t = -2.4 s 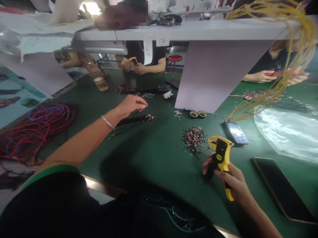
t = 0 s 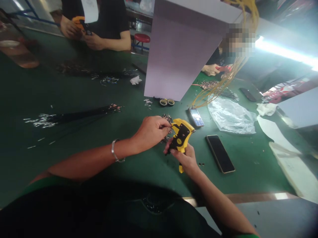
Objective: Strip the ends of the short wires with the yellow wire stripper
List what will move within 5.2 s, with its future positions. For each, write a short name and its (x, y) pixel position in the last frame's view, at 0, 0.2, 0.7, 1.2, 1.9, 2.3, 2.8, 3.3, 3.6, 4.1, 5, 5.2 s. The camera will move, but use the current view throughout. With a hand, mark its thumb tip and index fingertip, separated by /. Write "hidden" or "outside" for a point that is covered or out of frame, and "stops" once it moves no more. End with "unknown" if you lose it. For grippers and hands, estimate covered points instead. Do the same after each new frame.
yellow and black wire stripper: (181, 138) (183, 136) (180, 136) (182, 137) (181, 136) (175, 138) (172, 137) (172, 136) (170, 136) (170, 134) (177, 133) (181, 135)
short black wire: (170, 127) (169, 126) (167, 127) (167, 126) (173, 137) (170, 137) (167, 136) (167, 136) (166, 136) (165, 134) (164, 126) (164, 122)
left hand: (168, 128)/(172, 130) (167, 127)/(170, 130) (164, 126)/(167, 130) (164, 126)/(168, 129) (170, 137)/(172, 143) (176, 140)/(174, 145) (171, 141)/(173, 142) (172, 140)/(176, 140) (171, 140)/(175, 139) (168, 138)/(172, 138) (165, 126)/(164, 128) (164, 123)/(164, 125)
right hand: (171, 149)/(170, 143) (172, 150)/(171, 141) (170, 150)/(169, 141) (171, 149)/(170, 141) (173, 147)/(173, 142) (175, 151)/(176, 140) (172, 150)/(174, 146) (172, 149)/(174, 147) (171, 147)/(172, 146) (170, 144)/(172, 145) (172, 143)/(173, 141) (175, 147)/(174, 141)

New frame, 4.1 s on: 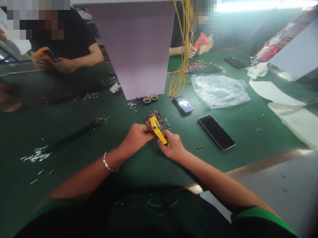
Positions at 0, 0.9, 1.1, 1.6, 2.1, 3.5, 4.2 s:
yellow and black wire stripper: (158, 130) (164, 127) (167, 128) (167, 129) (167, 131) (165, 134) (162, 134)
short black wire: (151, 132) (147, 125) (146, 122) (147, 121) (148, 122) (148, 126) (145, 125)
left hand: (155, 135)/(158, 135) (148, 125)/(148, 126) (146, 123)/(147, 124) (146, 123)/(147, 124) (147, 125)/(148, 124) (147, 128)/(149, 126) (144, 127)/(147, 126)
right hand: (160, 140)/(163, 141) (162, 138)/(163, 136) (163, 142)/(162, 136) (167, 145)/(161, 135) (168, 148)/(159, 138) (166, 151)/(159, 143) (158, 149)/(159, 144)

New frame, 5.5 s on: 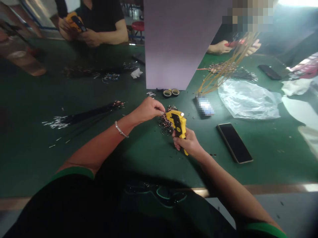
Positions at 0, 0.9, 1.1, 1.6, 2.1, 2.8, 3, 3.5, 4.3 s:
yellow and black wire stripper: (178, 126) (200, 122) (200, 122) (203, 122) (189, 125) (190, 122) (189, 122) (186, 124) (181, 124)
short black wire: (165, 112) (174, 116) (177, 125) (178, 125) (172, 116) (173, 118) (175, 121) (179, 126) (176, 126)
left hand: (165, 114)/(168, 115) (170, 116)/(174, 121) (174, 124)/(175, 130) (175, 123)/(174, 129) (167, 113)/(168, 118) (168, 115)/(169, 121) (170, 119)/(171, 124) (175, 125)/(177, 130) (174, 127)/(174, 133)
right hand: (175, 141)/(177, 137) (188, 134)/(187, 128) (188, 134)/(187, 128) (187, 134)/(189, 129) (179, 139)/(179, 129) (180, 139)/(178, 127) (180, 140)/(178, 131) (180, 139)/(180, 135) (181, 138)/(182, 137)

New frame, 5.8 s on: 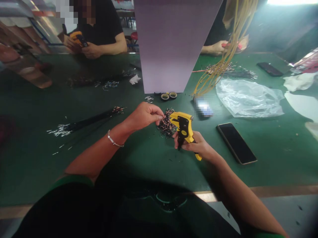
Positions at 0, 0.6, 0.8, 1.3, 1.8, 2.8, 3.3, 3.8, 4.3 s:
yellow and black wire stripper: (184, 130) (180, 134) (180, 134) (180, 134) (179, 134) (185, 127) (185, 129) (183, 130) (186, 129)
left hand: (163, 117)/(164, 121) (162, 120)/(166, 122) (162, 120)/(166, 122) (162, 121)/(165, 123) (162, 119)/(166, 121) (165, 118)/(170, 119) (164, 114)/(168, 116) stops
right hand: (182, 148)/(175, 138) (180, 153)/(173, 143) (179, 153)/(173, 145) (177, 152)/(175, 147) (175, 150)/(175, 145) (178, 146)/(176, 137) (181, 149)/(176, 139) (182, 150)/(175, 140) (183, 150)/(176, 142)

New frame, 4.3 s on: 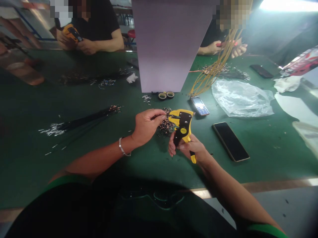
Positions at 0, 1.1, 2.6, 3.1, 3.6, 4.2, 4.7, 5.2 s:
yellow and black wire stripper: (183, 128) (184, 129) (180, 131) (171, 132) (178, 131) (175, 130) (176, 127) (186, 125)
short black wire: (167, 116) (168, 117) (166, 115) (164, 116) (163, 115) (162, 114) (158, 112) (165, 113)
left hand: (164, 116)/(165, 114) (164, 117)/(168, 117) (163, 116)/(163, 119) (163, 116)/(163, 119) (161, 115)/(161, 118) (160, 115)/(161, 118) (159, 114)/(160, 117) (162, 114)/(165, 116)
right hand: (181, 148)/(174, 141) (178, 148)/(177, 144) (175, 147)/(175, 143) (175, 150)/(176, 145) (174, 148)/(173, 142) (173, 147)/(172, 141) (174, 145)/(174, 139) (180, 143)/(178, 134)

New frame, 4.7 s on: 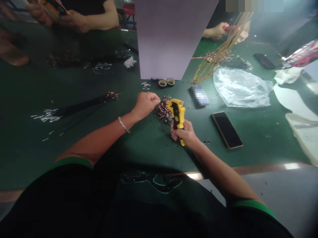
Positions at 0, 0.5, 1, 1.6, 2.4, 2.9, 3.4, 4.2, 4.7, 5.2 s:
yellow and black wire stripper: (178, 116) (189, 113) (189, 113) (185, 117) (185, 118) (182, 119) (181, 119) (180, 119) (178, 117) (177, 114)
short black wire: (160, 100) (168, 101) (168, 99) (168, 101) (168, 102) (165, 102) (166, 101) (166, 104) (166, 104) (162, 102)
left hand: (161, 102)/(162, 105) (165, 102)/(168, 104) (165, 101)/(168, 103) (166, 101)/(168, 105) (166, 103)/(168, 106) (164, 102)/(166, 106) (165, 102)/(167, 104) (165, 105)/(166, 109) (165, 105)/(166, 108) (164, 102)/(165, 106)
right hand: (175, 133)/(176, 128) (182, 131)/(180, 123) (182, 132)/(179, 122) (180, 136)/(174, 127) (176, 134)/(176, 130) (175, 134)/(175, 129) (176, 137)/(172, 129) (173, 135)/(174, 130) (174, 134)/(174, 128) (175, 132)/(175, 126)

